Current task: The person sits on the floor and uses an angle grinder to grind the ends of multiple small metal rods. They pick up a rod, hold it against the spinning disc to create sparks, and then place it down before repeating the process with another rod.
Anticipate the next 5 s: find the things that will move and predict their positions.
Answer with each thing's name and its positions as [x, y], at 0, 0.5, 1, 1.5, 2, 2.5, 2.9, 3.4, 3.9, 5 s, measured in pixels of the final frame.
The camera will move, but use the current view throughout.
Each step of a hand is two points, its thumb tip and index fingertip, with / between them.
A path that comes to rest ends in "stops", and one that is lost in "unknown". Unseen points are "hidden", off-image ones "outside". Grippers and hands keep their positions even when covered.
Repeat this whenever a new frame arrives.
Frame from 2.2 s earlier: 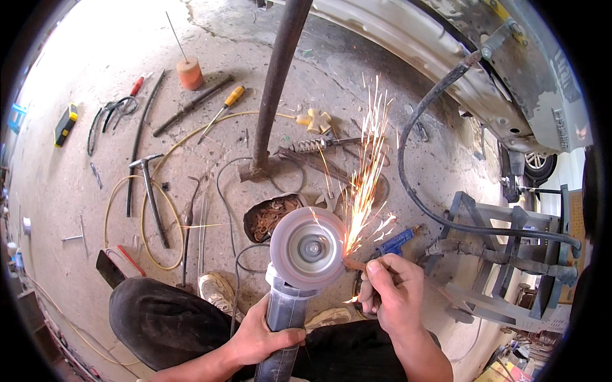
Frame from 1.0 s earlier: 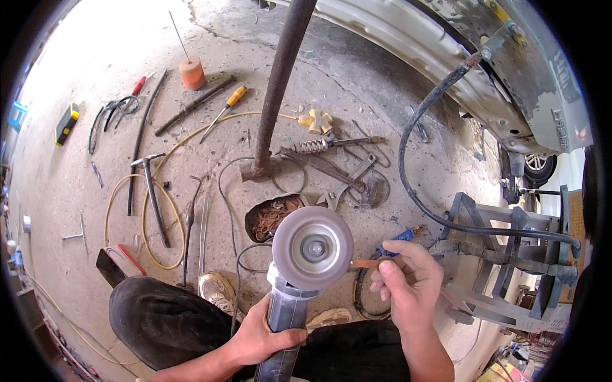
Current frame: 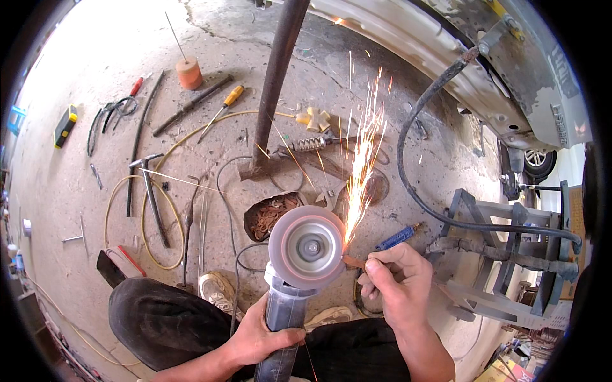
small rusty metal rod: [361, 265] [379, 263] [370, 263] [368, 264] [383, 258] [385, 258] [369, 261] [364, 260] [369, 260] [360, 260]
right hand: [371, 262]/[372, 263] [393, 265]/[395, 259] [377, 269]/[380, 257] [376, 271]/[377, 258] [391, 268]/[393, 251] [396, 266]/[396, 253] [378, 266]/[378, 258] [374, 265]/[372, 258] [381, 257]/[381, 254] [372, 258]/[376, 257]

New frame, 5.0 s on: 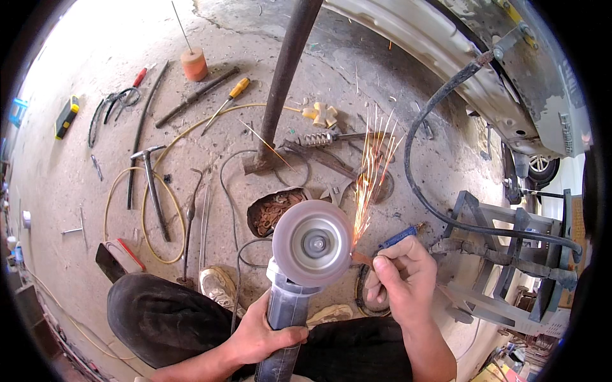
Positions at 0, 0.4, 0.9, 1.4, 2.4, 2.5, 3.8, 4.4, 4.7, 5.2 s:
gray angle grinder: [296, 278] [297, 279] [298, 279] [294, 278] [221, 271] [219, 271] [286, 268] [306, 277] stops
small rusty metal rod: [367, 261] [385, 264] [376, 263] [363, 263] hidden hidden hidden hidden hidden hidden
left hand: [309, 331]/[301, 298] [309, 332]/[301, 298] [309, 331]/[301, 297] [305, 330]/[298, 299] [242, 320]/[243, 302] [240, 321]/[243, 303] [296, 322]/[291, 292] [318, 331]/[309, 297] stops
right hand: [380, 259]/[384, 258] [395, 266]/[403, 258] [377, 278]/[391, 271] [367, 278]/[377, 269] [288, 214]/[290, 212] [278, 218]/[276, 213] [381, 270]/[373, 273] [384, 269]/[381, 288] [383, 268]/[379, 288] [377, 265]/[373, 286]

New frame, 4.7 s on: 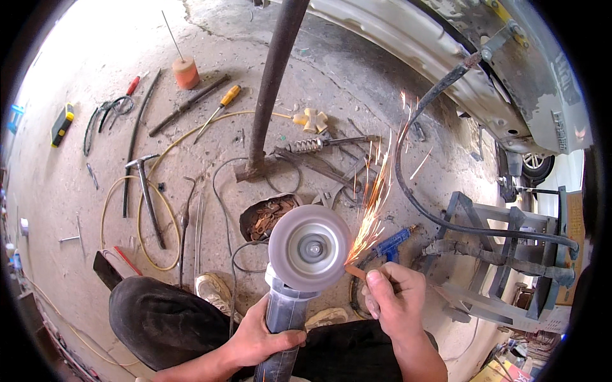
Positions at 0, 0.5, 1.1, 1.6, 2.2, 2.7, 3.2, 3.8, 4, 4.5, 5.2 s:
small rusty metal rod: [360, 273] [355, 272] [370, 269] [381, 268] [382, 272] [361, 275] [359, 273] [358, 271] [355, 271] [358, 268] [369, 271]
right hand: [370, 273]/[367, 293] [364, 271]/[361, 291] [375, 274]/[371, 275] [389, 281]/[388, 262] [393, 276]/[393, 259] [374, 271]/[376, 275] [369, 271]/[373, 276] [367, 270]/[372, 274] [366, 268]/[371, 274] [368, 268]/[371, 270] [375, 277]/[384, 265]

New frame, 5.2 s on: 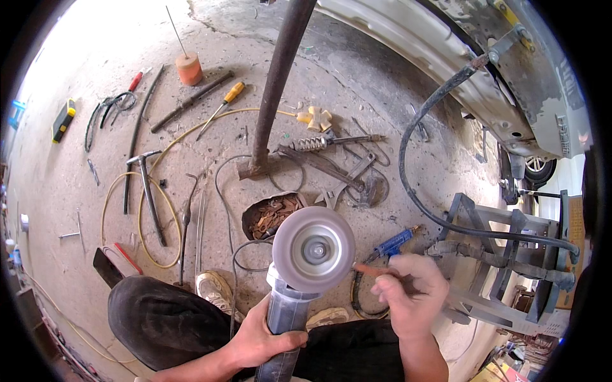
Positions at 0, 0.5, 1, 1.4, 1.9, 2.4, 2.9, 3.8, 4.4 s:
small rusty metal rod: [374, 272] [368, 271] [369, 273] [370, 274] [390, 264] [378, 269] [369, 270] [369, 272] [378, 267]
right hand: [380, 278]/[389, 266] [376, 276]/[382, 268] [373, 277]/[380, 268] [380, 275]/[385, 269] [397, 277]/[395, 261] [393, 270]/[383, 265] [381, 275]/[375, 267] [377, 278]/[380, 266] [387, 277]/[389, 265]

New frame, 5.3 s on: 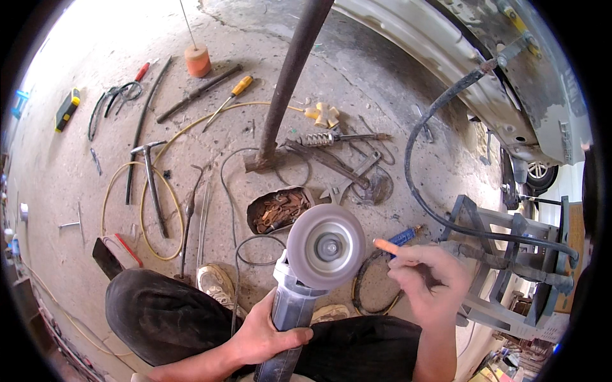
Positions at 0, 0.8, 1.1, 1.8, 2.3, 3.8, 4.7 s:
gray angle grinder: [304, 282] [302, 281] [289, 276] [238, 272] [230, 269] [311, 281] [309, 281]
small rusty metal rod: [389, 247] [376, 256] [376, 249] [323, 226] hidden hidden hidden
left hand: [313, 333]/[302, 296] [312, 333]/[302, 293] [302, 328]/[292, 298] [255, 322]/[250, 298] [248, 318]/[248, 300] [321, 333]/[311, 300] [320, 333]/[310, 301]
right hand: [397, 266]/[399, 252] [389, 259]/[385, 261] [386, 245]/[381, 251] [321, 226]/[324, 226] [275, 216]/[273, 214] [391, 277]/[389, 289] [383, 270]/[380, 286]

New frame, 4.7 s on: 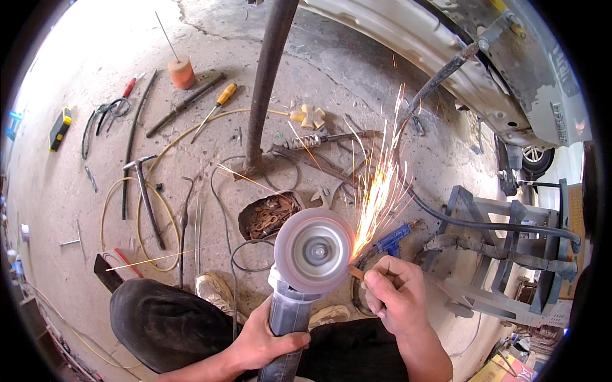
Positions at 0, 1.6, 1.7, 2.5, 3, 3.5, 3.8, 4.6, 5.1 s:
small rusty metal rod: [361, 275] [370, 271] [370, 271] [374, 267] [370, 269] [374, 265] [370, 265] [365, 268] [390, 262]
right hand: [370, 273]/[369, 288] [377, 277]/[378, 273] [376, 277]/[377, 273] [385, 274]/[392, 260] [381, 275]/[385, 265] [387, 271]/[389, 260] [384, 267]/[385, 261] [374, 272]/[379, 270] [404, 265]/[398, 263]

